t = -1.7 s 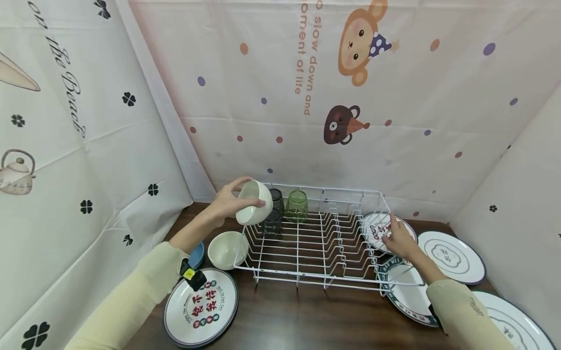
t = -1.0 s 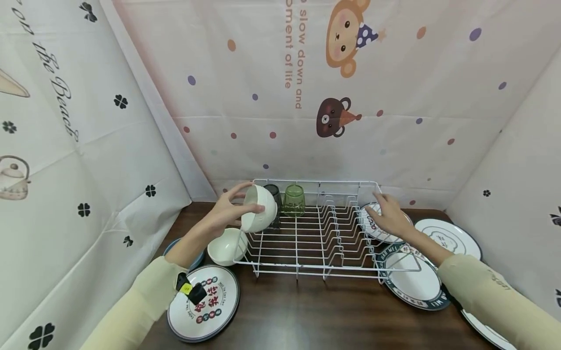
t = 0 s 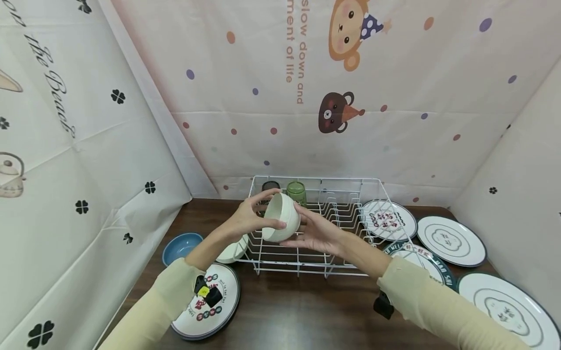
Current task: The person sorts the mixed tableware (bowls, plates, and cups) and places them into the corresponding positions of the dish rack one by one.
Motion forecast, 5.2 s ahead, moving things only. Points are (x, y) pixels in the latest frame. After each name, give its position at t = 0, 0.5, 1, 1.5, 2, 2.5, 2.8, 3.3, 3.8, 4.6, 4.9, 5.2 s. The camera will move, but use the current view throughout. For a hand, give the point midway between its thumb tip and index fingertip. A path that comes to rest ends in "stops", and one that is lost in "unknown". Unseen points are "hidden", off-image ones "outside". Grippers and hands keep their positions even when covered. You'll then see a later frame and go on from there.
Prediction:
white bowl: (281, 218) (283, 220) (288, 219) (304, 203) (311, 197) (308, 204) (301, 210) (297, 220) (295, 224) (292, 228) stops
left hand: (283, 209) (286, 213) (291, 209) (259, 212) (256, 232) (257, 233) (258, 234) (258, 234) (255, 228) (244, 224) (246, 215) (249, 207)
right hand: (291, 209) (293, 210) (299, 207) (314, 192) (322, 188) (311, 195) (301, 203) (294, 218) (290, 224) (286, 227) (286, 226) (304, 218)

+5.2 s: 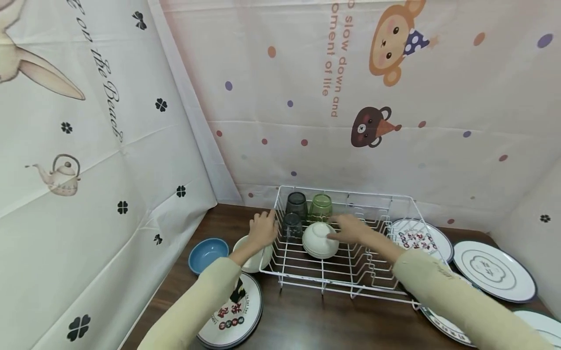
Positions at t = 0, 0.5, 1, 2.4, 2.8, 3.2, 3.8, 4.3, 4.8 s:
white bowl: (252, 254) (252, 254) (256, 253) (256, 209) (281, 208) (294, 219) (317, 234) (327, 241) (333, 245)
left hand: (276, 216) (261, 238) (265, 256) (262, 209) (282, 211) (291, 220) (314, 233) (325, 241) (331, 242)
right hand: (332, 231) (415, 235) (418, 244) (418, 250) (418, 239) (390, 236) (337, 230) (334, 233) (334, 234)

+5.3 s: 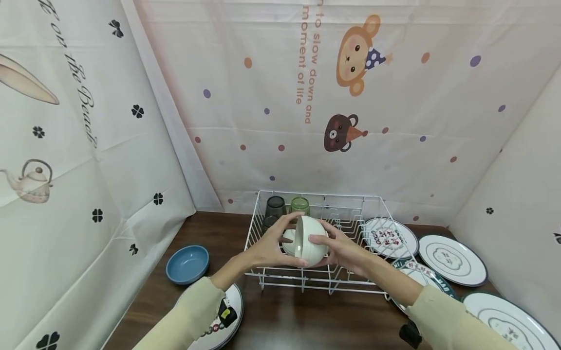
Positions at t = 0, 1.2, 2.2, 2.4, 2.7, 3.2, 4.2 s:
white bowl: (311, 241) (281, 252) (275, 267) stops
left hand: (306, 237) (250, 229) (254, 220) stops
right hand: (311, 229) (277, 253) (269, 273) (270, 272) (270, 274) (271, 274) (391, 229)

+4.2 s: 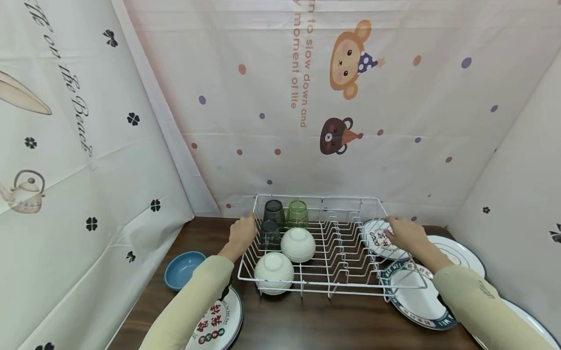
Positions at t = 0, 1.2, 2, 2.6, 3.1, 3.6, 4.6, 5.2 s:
blue bowl: (185, 270) (185, 270) (187, 269) (195, 253) (217, 234) (249, 217) (307, 234) (313, 239)
left hand: (253, 223) (189, 243) (200, 265) (206, 248) (228, 228) (259, 214) (318, 235) (320, 239)
right hand: (387, 230) (400, 230) (399, 229) (400, 230) (400, 231) (401, 226) (322, 231) (326, 230)

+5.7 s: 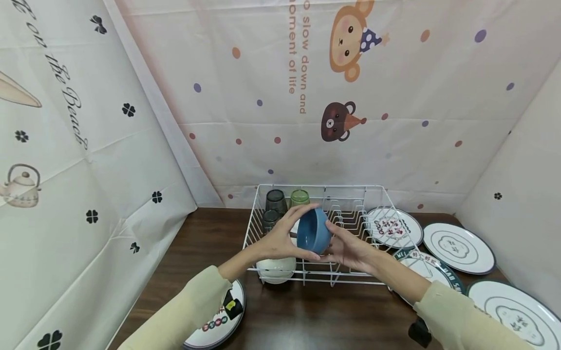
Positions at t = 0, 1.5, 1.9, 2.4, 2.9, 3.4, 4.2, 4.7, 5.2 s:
blue bowl: (314, 231) (314, 256) (316, 260) stops
left hand: (321, 230) (253, 220) (253, 220) (253, 221) (253, 221) (252, 220) (224, 243) (200, 283) (200, 278)
right hand: (324, 223) (305, 255) (308, 260) (308, 261) (308, 260) (309, 244) (395, 234) (394, 240) (395, 239)

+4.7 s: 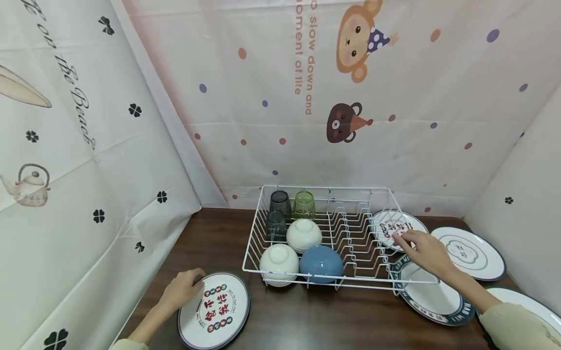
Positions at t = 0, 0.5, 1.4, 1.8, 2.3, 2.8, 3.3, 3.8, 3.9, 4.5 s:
white plate with red characters: (214, 310) (217, 303) (210, 237) (227, 207) (287, 216) (306, 223) (316, 224) (356, 189) (362, 186) (354, 192)
left hand: (203, 283) (203, 278) (176, 237) (193, 212) (254, 210) (274, 216) (282, 220) (254, 236) stops
right hand: (399, 244) (401, 243) (401, 246) (397, 243) (340, 232) (342, 223) (349, 219) (388, 181) (391, 176) (371, 178)

